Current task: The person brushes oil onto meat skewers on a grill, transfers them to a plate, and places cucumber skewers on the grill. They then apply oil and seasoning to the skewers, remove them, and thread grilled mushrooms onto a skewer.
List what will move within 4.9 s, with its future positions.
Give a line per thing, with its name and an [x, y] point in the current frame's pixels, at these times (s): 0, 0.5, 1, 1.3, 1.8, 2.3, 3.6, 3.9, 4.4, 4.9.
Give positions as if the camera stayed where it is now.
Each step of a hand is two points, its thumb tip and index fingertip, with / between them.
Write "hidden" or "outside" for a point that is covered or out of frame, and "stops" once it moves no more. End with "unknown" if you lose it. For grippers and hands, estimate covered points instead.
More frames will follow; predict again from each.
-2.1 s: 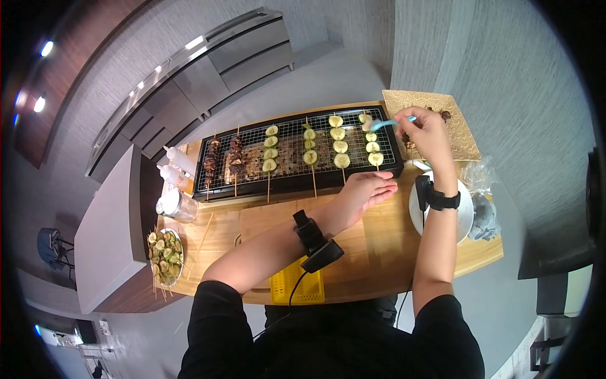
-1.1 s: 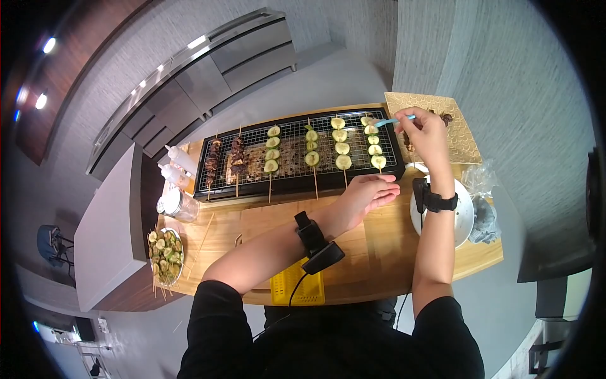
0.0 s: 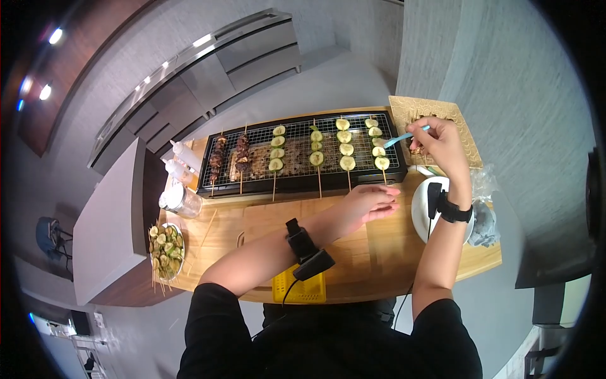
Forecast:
blue basting brush: [401, 138] [403, 138] [388, 226] [391, 224] [386, 221] stops
bunch of mushroom skewers: [429, 130] [429, 130] [429, 130] [429, 130] [429, 130] [429, 130] [426, 127] [425, 127] [433, 127] [438, 170]
left hand: [388, 195]/[396, 193] [259, 225]/[269, 222] [220, 205]/[220, 216] [224, 208]/[223, 222] [229, 209]/[226, 220] [234, 209]/[232, 221] [437, 144]/[436, 147] [433, 146]/[433, 149] [443, 159]/[442, 158] [431, 243]/[436, 224]
right hand: [413, 131]/[408, 132] [432, 135]/[425, 135] [410, 239]/[407, 229] [403, 240]/[405, 228] [389, 247]/[399, 232] [392, 262]/[402, 249] [430, 142]/[435, 149] [428, 144]/[431, 150] [438, 146]/[442, 153] [436, 207]/[430, 213]

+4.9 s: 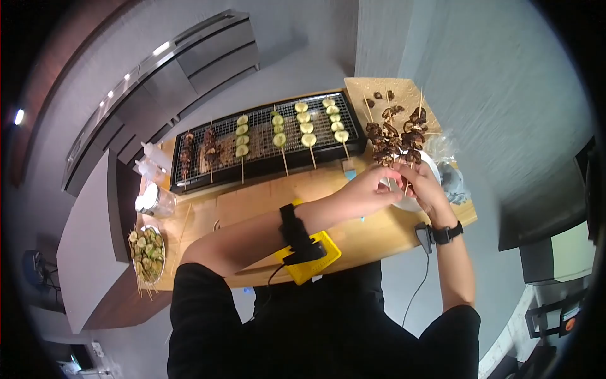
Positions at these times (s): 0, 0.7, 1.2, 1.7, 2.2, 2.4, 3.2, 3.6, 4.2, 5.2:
bunch of mushroom skewers: [398, 138] [375, 199] [369, 206] [363, 203] stops
yellow plastic basket: [305, 244] [305, 244] [305, 244] [305, 244] [295, 236] [289, 231] [281, 226] stops
left hand: [398, 198]/[400, 182] [373, 271]/[377, 244] [376, 270]/[376, 249] [357, 256]/[363, 236] [325, 270]/[330, 259] [316, 265]/[318, 261] [306, 271]/[314, 259] [235, 185]/[236, 184] [218, 179]/[225, 185] [223, 180]/[232, 188]
right hand: [398, 166]/[393, 173] [372, 226]/[370, 231] [370, 233]/[369, 238] [370, 232]/[367, 235] [375, 224]/[374, 222] [374, 225]/[377, 223] [387, 214]/[393, 211] [384, 215]/[391, 199] [407, 172]/[411, 164] [372, 98]/[383, 91]

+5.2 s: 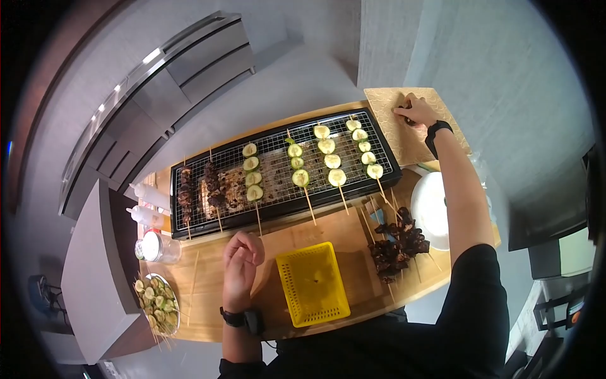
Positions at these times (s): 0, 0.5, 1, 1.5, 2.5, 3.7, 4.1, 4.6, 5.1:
handful of loose mushrooms: [407, 112] [407, 123] [382, 180] [307, 284] stops
wooden mushroom skewer: hidden hidden hidden hidden [417, 237] [352, 294] [332, 311] [328, 299] [330, 303]
left hand: [241, 247]/[252, 252] [241, 245]/[251, 250] [241, 240]/[249, 247] [250, 243]/[254, 250] [247, 242]/[256, 250] [326, 311]/[330, 285] [327, 316]/[326, 290] [323, 310]/[315, 285] [322, 314]/[315, 291]
right hand: [396, 113]/[406, 103] [400, 125]/[399, 120] [378, 201]/[367, 186] [317, 295]/[299, 285] [438, 260]/[434, 259] [391, 301]/[395, 304] [361, 303]/[368, 311] [346, 295]/[356, 306] [355, 298]/[363, 308]

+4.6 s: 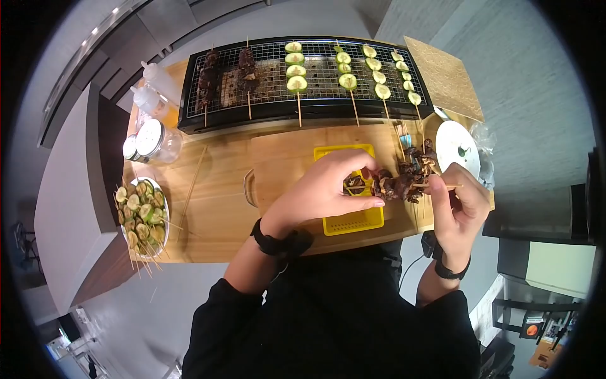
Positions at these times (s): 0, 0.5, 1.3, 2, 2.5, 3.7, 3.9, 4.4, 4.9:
left hand: [382, 205]/[373, 177] [379, 211]/[374, 183] [381, 209]/[374, 182] [383, 208]/[381, 180] [382, 207]/[375, 187] [380, 208]/[375, 190] [379, 207]/[375, 192] [375, 206]/[375, 194] [372, 206]/[379, 194]
right hand: [430, 176]/[435, 190] [439, 179]/[440, 193] [444, 180]/[444, 195] [440, 178]/[441, 199] [441, 180]/[440, 202] [432, 180]/[437, 200] [433, 182]/[437, 201] [439, 183]/[440, 205] [424, 182]/[428, 201]

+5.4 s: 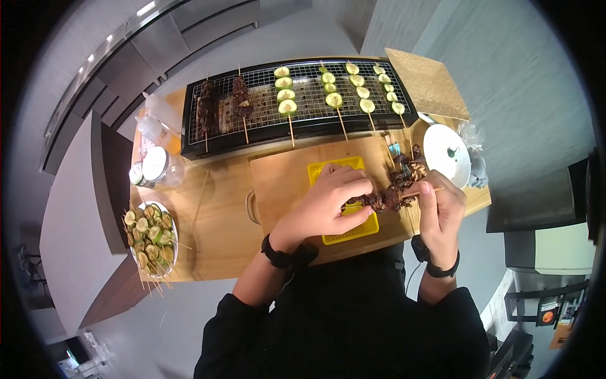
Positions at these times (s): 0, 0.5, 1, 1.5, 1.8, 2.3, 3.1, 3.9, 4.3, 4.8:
wooden mushroom skewer: [386, 198] [399, 204] [449, 176] [394, 190] [386, 195] [409, 193] [398, 193] [407, 195] [397, 201] [448, 185]
left hand: [368, 211]/[367, 199] [367, 208]/[364, 201] [357, 199]/[358, 186] [372, 216]/[372, 178] [372, 210]/[372, 188] [365, 204]/[370, 186] [386, 207]/[384, 189] [392, 217]/[394, 175] [405, 212]/[400, 195] [364, 202]/[365, 191]
right hand: [420, 181]/[413, 193] [441, 186]/[429, 195] [509, 161]/[478, 170] [417, 167]/[420, 180] [403, 177]/[404, 183] [442, 176]/[432, 185] [422, 179]/[422, 180] [427, 183]/[426, 182] [420, 196]/[425, 191] [492, 200]/[482, 190]

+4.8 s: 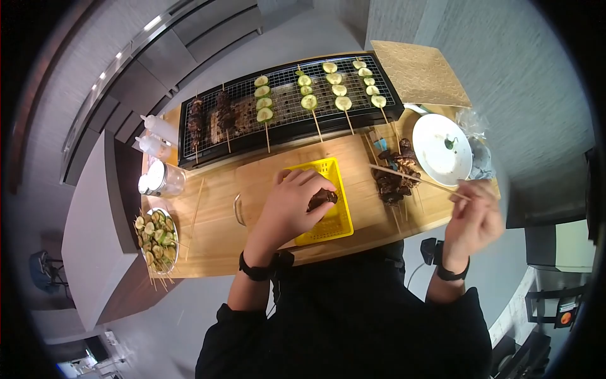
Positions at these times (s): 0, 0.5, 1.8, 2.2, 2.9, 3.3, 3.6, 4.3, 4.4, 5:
wooden mushroom skewer: [421, 181] [361, 177] [348, 190] stops
wooden mushroom skewer: hidden [387, 180] [388, 183] [395, 182] [369, 200] [359, 197] [360, 196] [401, 189] [407, 187] [365, 193]
left hand: [331, 203]/[330, 192] [330, 199]/[328, 189] [332, 198]/[329, 191] [327, 193]/[324, 185] [321, 200]/[313, 180] [343, 211]/[337, 186] [337, 209]/[331, 188] [323, 198]/[320, 184] [320, 196]/[316, 181] [345, 213]/[339, 181]
right hand: [472, 197]/[460, 184] [381, 219]/[379, 210] [400, 219]/[406, 221] [417, 220]/[419, 222] [408, 205]/[413, 207] [395, 201]/[404, 204] [394, 196]/[403, 199] [439, 183]/[441, 191] [449, 183]/[450, 190] [400, 192]/[406, 196]

